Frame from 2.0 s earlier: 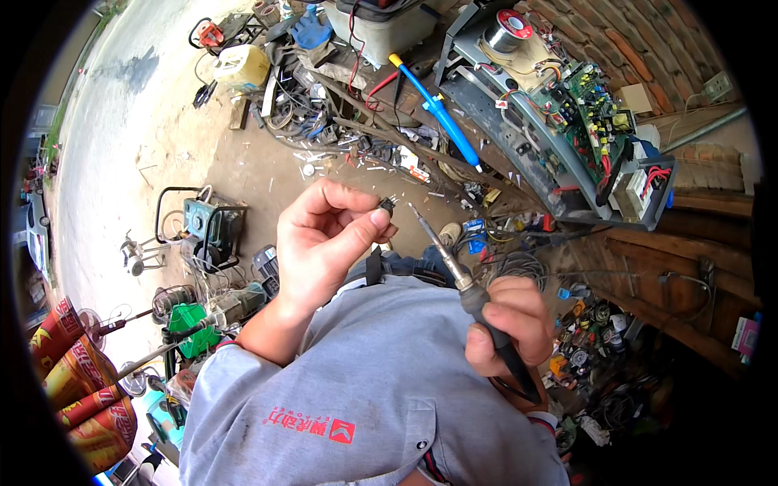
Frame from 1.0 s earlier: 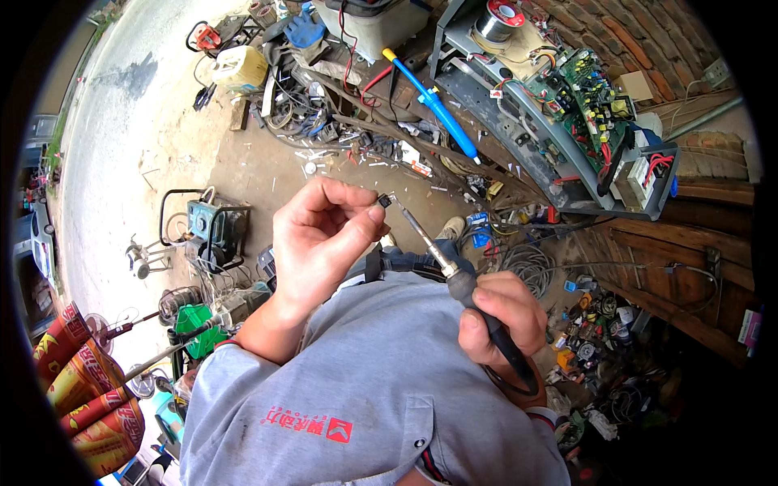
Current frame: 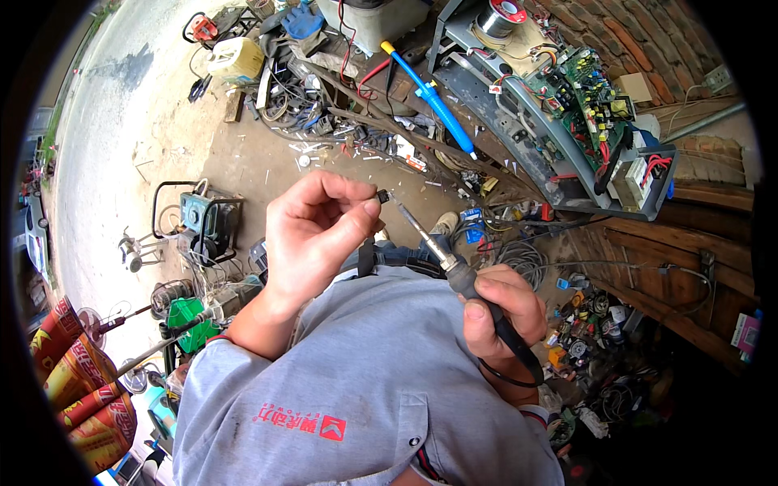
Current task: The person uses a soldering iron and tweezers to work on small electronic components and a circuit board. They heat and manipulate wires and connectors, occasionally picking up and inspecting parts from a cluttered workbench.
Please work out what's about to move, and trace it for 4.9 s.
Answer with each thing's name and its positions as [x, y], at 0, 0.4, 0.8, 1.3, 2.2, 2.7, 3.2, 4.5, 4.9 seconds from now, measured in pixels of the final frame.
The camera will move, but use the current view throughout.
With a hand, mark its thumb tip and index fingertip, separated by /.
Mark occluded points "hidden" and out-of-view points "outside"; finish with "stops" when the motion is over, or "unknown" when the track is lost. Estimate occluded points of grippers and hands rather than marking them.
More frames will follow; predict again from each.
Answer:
soldering iron with black handle: [462, 278] [463, 279] [483, 240] [497, 227] [682, 261] [684, 238] [693, 227] [699, 235] [696, 222]
small black three-legged transistor: [383, 196] [386, 197] [400, 235] [457, 247] hidden hidden hidden hidden hidden
green rectangular circuit board: [579, 95] [579, 95] [579, 95] [579, 95] [579, 95] [579, 95] [579, 95] [638, 132] [626, 139]
left hand: [369, 207]/[366, 195] [371, 204]/[366, 190] [386, 231]/[385, 222] [441, 254]/[442, 238] [588, 228]/[585, 217] [635, 219]/[620, 210] [610, 192]/[591, 197] [635, 186]/[634, 152] [597, 125]/[594, 116]

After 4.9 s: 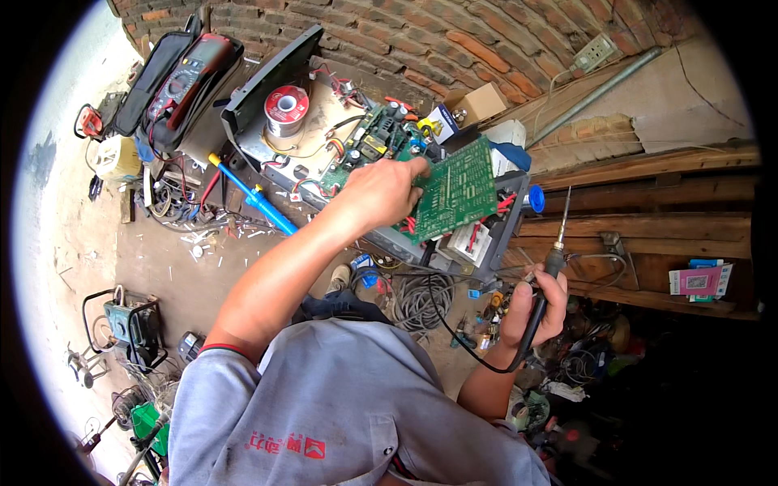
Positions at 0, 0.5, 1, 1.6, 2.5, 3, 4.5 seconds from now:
soldering iron with black handle: [552, 267] [532, 257] [474, 256] [453, 264] [433, 260] [483, 328] [429, 320]
small black three-legged transistor: hidden [503, 272] [436, 282] [412, 290] [391, 285] [353, 265] [305, 312]
curved metal tweezers: hidden [365, 216] [377, 302] [362, 309] [355, 315] [325, 298] [270, 300]
left hand: [415, 190]/[414, 178] [372, 225]/[377, 194] [373, 319]/[361, 311] [357, 325]/[345, 324] [353, 328]/[339, 335] [322, 313]/[309, 323] [251, 308]/[229, 299]
right hand: [522, 284]/[541, 271] [500, 274]/[520, 264] [450, 286]/[461, 278] [430, 298]/[441, 289] [411, 295]/[418, 283] [465, 353]/[499, 326] [445, 336]/[441, 302]

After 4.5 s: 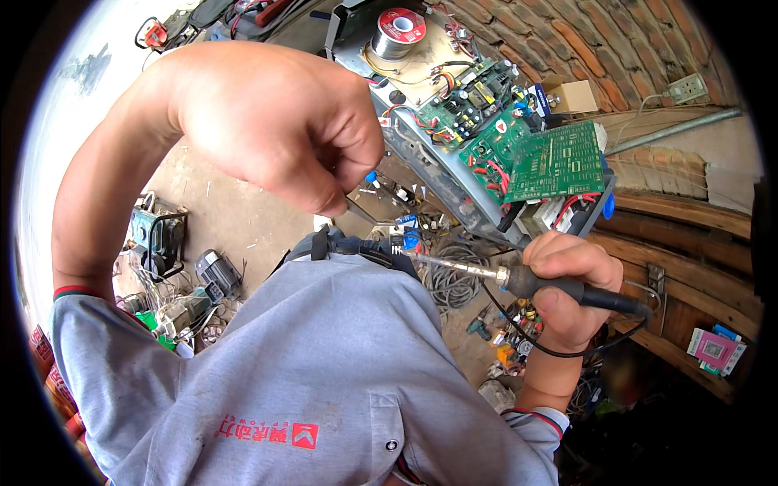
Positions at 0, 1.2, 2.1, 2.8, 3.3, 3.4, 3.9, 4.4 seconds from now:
soldering iron with black handle: [525, 281] [517, 279] [518, 283] [531, 292] [534, 293] [533, 294] [561, 303] [533, 397]
small black three-legged transistor: [396, 233] [395, 240] [398, 245] [411, 253] [411, 256] [411, 257] [407, 202] [393, 241]
curved metal tweezers: [355, 208] [355, 214] [359, 218] [376, 228] [375, 231] [375, 231] [350, 187] [362, 243]
left hand: [327, 213]/[301, 193] [326, 220]/[301, 199] [332, 221]/[305, 201] [340, 220]/[313, 190] [333, 219]/[308, 190] [334, 220]/[309, 191] [322, 195]/[295, 181] [352, 250]/[340, 247]
right hand: [539, 303]/[542, 264] [528, 302]/[532, 262] [530, 305]/[535, 266] [540, 313]/[549, 270] [544, 318]/[553, 275] [543, 319]/[554, 275] [575, 330]/[581, 288] [536, 417]/[543, 399]

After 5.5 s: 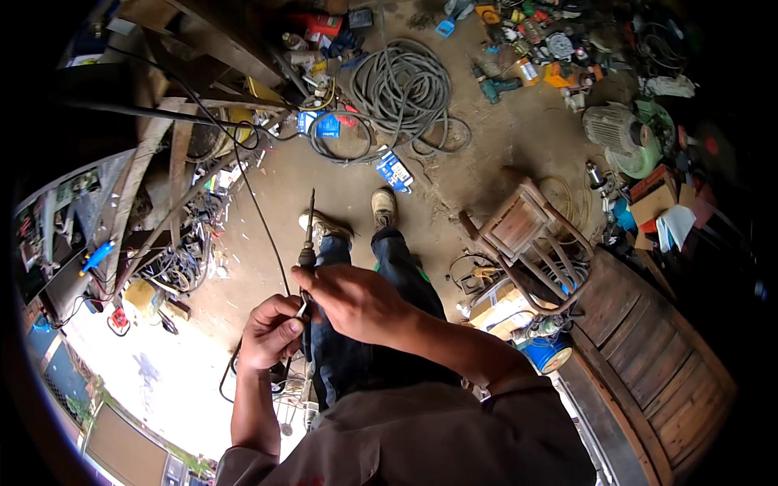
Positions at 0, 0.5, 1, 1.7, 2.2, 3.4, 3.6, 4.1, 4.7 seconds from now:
soldering iron with black handle: [306, 261] [264, 227] [233, 256] [155, 298] [108, 290] [41, 313] [65, 324] [73, 328] [50, 317]
small black three-legged transistor: hidden hidden hidden hidden hidden [65, 325] [65, 328] [64, 336] [64, 343]
curved metal tweezers: [300, 311] [280, 253] [250, 279] [178, 328] [102, 358] [87, 361] [90, 353] [99, 368] [82, 373]
left hand: [294, 321]/[296, 321] [286, 258]/[282, 258] [260, 278]/[257, 282] [179, 341]/[185, 338] [112, 374]/[116, 372] [90, 370]/[92, 370] [96, 366]/[94, 364] [102, 377]/[99, 367] [74, 360]/[77, 356]
right hand: [322, 302]/[299, 272] [473, 255]/[476, 227] [478, 245]/[480, 228] [232, 266]/[222, 255] [130, 323]/[114, 284] [75, 352]/[46, 346] [81, 342]/[66, 348] [85, 344]/[72, 349] [67, 340]/[54, 336]

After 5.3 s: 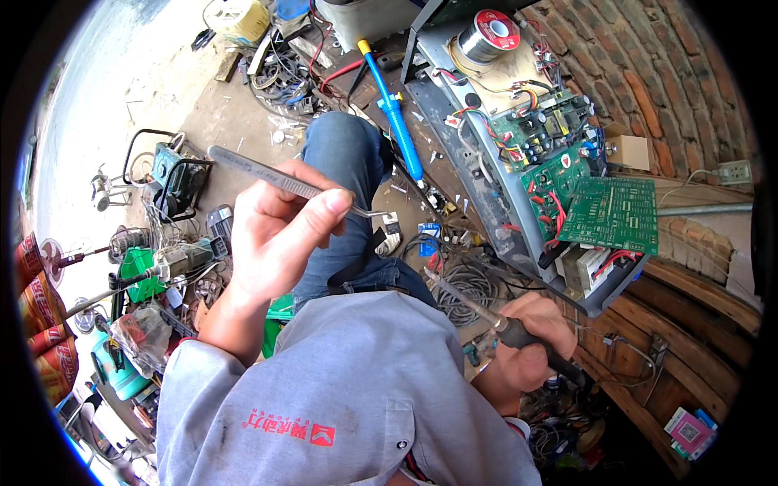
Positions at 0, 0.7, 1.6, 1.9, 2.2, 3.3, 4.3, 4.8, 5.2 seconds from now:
soldering iron with black handle: [513, 332] [500, 321] [494, 321] [491, 320] [487, 319] [491, 316] [497, 316] [499, 320] [496, 329]
small black three-legged transistor: [391, 222] [392, 228] [394, 240] [392, 241] [390, 240] [394, 237] [404, 243] stops
curved metal tweezers: [292, 185] [298, 183] [298, 190] [297, 188] [294, 188] [302, 172] [312, 184] [314, 190] [307, 192]
left hand: [341, 195]/[339, 201] [345, 196]/[342, 204] [351, 209]/[346, 216] [350, 207]/[342, 216] [347, 206]/[340, 214] [363, 203]/[346, 214] [375, 224]/[359, 222] [382, 235]/[360, 227] [376, 233]/[359, 223]
right hand: [536, 362]/[533, 315] [512, 347]/[518, 307] [508, 346]/[510, 306] [503, 344]/[506, 304] [495, 343]/[503, 305] [496, 340]/[504, 304] [502, 340]/[508, 304] [504, 345]/[509, 310] [504, 352]/[506, 318]

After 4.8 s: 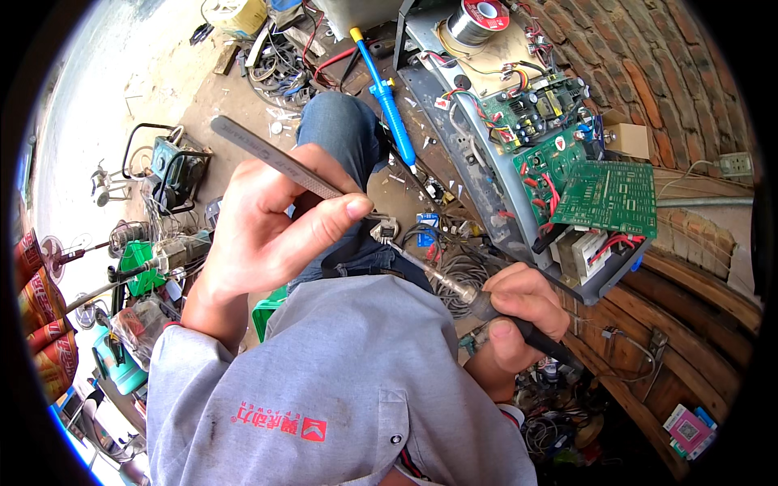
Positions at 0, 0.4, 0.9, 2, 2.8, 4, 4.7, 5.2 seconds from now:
soldering iron with black handle: [486, 305] [483, 315] [505, 309] [252, 152] [332, 271] [359, 348] [253, 387] [193, 406]
small black three-legged transistor: [387, 227] [387, 226] [380, 215] [153, 256] [196, 235] [213, 315] [146, 355] [121, 350]
curved metal tweezers: [292, 168] [285, 170] [279, 159] [116, 283] [139, 237] [135, 273] [87, 292] [75, 295]
left hand: [359, 212]/[339, 205] [354, 210]/[338, 201] [332, 182]/[325, 189] [124, 273]/[131, 273] [166, 227]/[172, 234] [179, 296]/[181, 298] [120, 327]/[122, 327] [102, 328]/[103, 326]
right hand: [491, 331]/[497, 294] [492, 339]/[494, 303] [520, 330]/[519, 299] [253, 159]/[250, 149] [349, 292]/[349, 248] [372, 369]/[383, 332] [273, 402]/[250, 391] [211, 421]/[189, 415]

